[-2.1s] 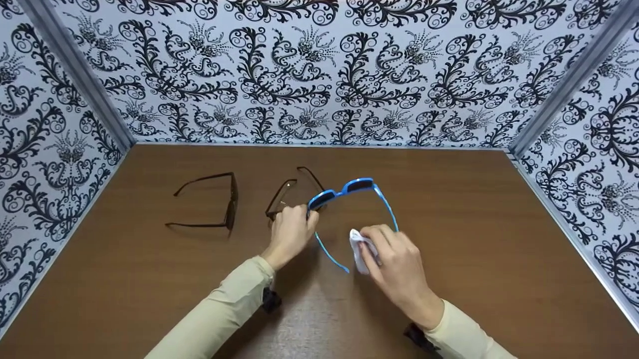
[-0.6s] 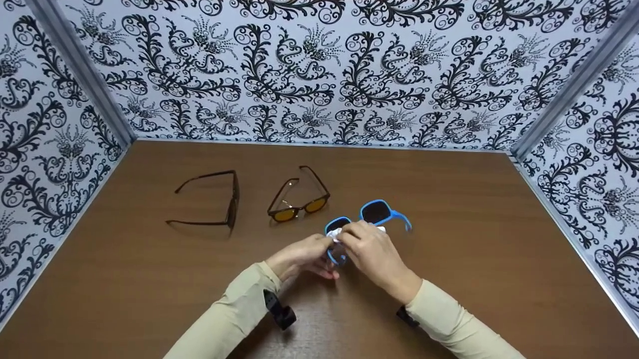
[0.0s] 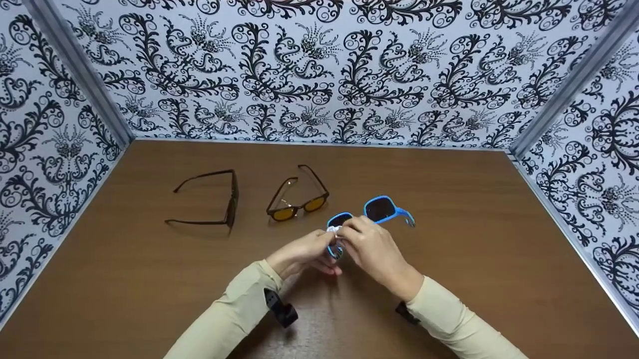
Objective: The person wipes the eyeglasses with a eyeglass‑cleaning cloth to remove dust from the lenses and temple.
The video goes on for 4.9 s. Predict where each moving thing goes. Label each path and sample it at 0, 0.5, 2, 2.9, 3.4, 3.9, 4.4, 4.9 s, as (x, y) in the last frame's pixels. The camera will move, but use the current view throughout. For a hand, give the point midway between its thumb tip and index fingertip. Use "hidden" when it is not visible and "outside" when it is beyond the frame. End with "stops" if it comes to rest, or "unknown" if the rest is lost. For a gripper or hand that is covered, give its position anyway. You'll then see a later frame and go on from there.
white cleaning cloth: (336, 232) (335, 226) (341, 214) (342, 217) (349, 217) (369, 205) (373, 228) (379, 210)
right hand: (340, 238) (339, 233) (344, 221) (347, 224) (353, 225) (373, 211) (375, 217) (389, 212)

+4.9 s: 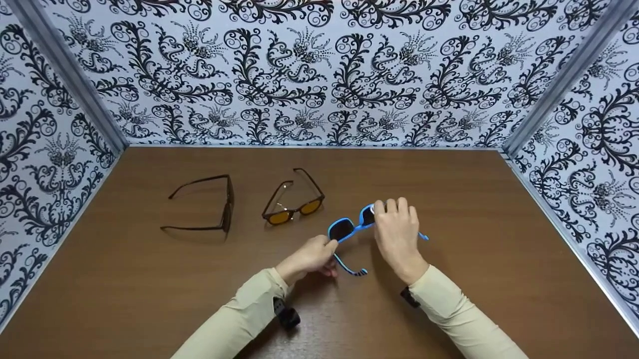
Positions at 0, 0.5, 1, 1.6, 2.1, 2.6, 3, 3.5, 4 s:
blue-framed sunglasses: (358, 226) (359, 227) (358, 230) (358, 230) (356, 226) (351, 223) (350, 219) (332, 211) (320, 199)
white cleaning cloth: (374, 211) (375, 238) (381, 235) (377, 240) (372, 235) (373, 229) (364, 229) (373, 225) (408, 205)
left hand: (337, 255) (337, 254) (337, 258) (334, 255) (334, 254) (331, 252) (336, 250) (319, 242) (305, 234)
right hand: (384, 213) (370, 224) (382, 217) (374, 228) (370, 222) (374, 214) (368, 215) (381, 209) (419, 190)

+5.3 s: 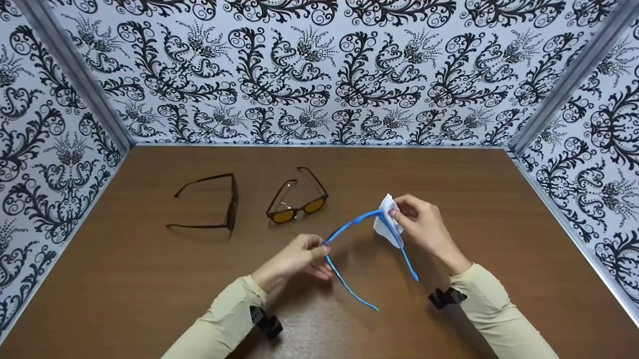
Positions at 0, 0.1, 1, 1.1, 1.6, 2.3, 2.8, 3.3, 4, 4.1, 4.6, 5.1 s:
blue-framed sunglasses: (352, 224) (353, 227) (325, 191) (320, 188) (318, 185) (331, 199) (345, 216) (346, 216) (328, 196) (327, 194) (326, 189) (343, 199)
white cleaning cloth: (387, 222) (388, 222) (390, 223) (390, 224) (387, 227) (386, 228) (382, 225) (382, 226) (383, 237) (380, 239) (364, 253) (348, 257)
left hand: (331, 256) (333, 258) (310, 225) (307, 223) (305, 221) (315, 234) (325, 249) (326, 248) (311, 231) (310, 228) (313, 223) (324, 231)
right hand: (393, 212) (392, 212) (395, 213) (397, 213) (396, 216) (396, 215) (393, 211) (392, 216) (393, 229) (390, 232) (369, 248) (350, 251)

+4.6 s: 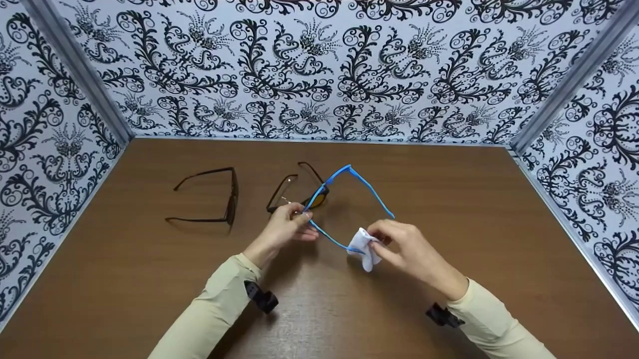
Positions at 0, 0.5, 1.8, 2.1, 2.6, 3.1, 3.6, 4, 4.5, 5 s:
blue-framed sunglasses: (327, 184) (344, 195) (357, 200) (352, 194) (339, 184) (325, 177) (335, 187) (345, 191) stops
white cleaning cloth: (364, 249) (348, 253) (342, 231) (344, 240) (366, 254) (365, 260) (353, 258) (343, 250) (337, 247) (350, 254)
left hand: (313, 218) (324, 227) (336, 228) (331, 223) (318, 216) (308, 209) (319, 218) (330, 226) (336, 230) (331, 227)
right hand: (370, 244) (351, 247) (345, 228) (348, 235) (370, 246) (371, 251) (356, 247) (347, 241) (343, 235) (360, 245)

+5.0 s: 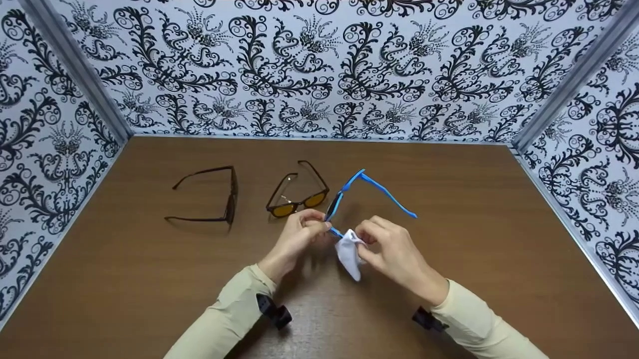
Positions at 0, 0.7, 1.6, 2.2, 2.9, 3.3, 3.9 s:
blue-framed sunglasses: (343, 191) (326, 187) (355, 189) (368, 141) (386, 179) (379, 203) (378, 205)
white cleaning cloth: (350, 254) (378, 254) (410, 201) (419, 201) (418, 216) (405, 229) (386, 242)
left hand: (331, 227) (308, 216) (328, 204) (338, 159) (352, 185) (352, 204) (346, 202)
right hand: (361, 245) (392, 239) (429, 192) (438, 193) (435, 206) (421, 220) (396, 230)

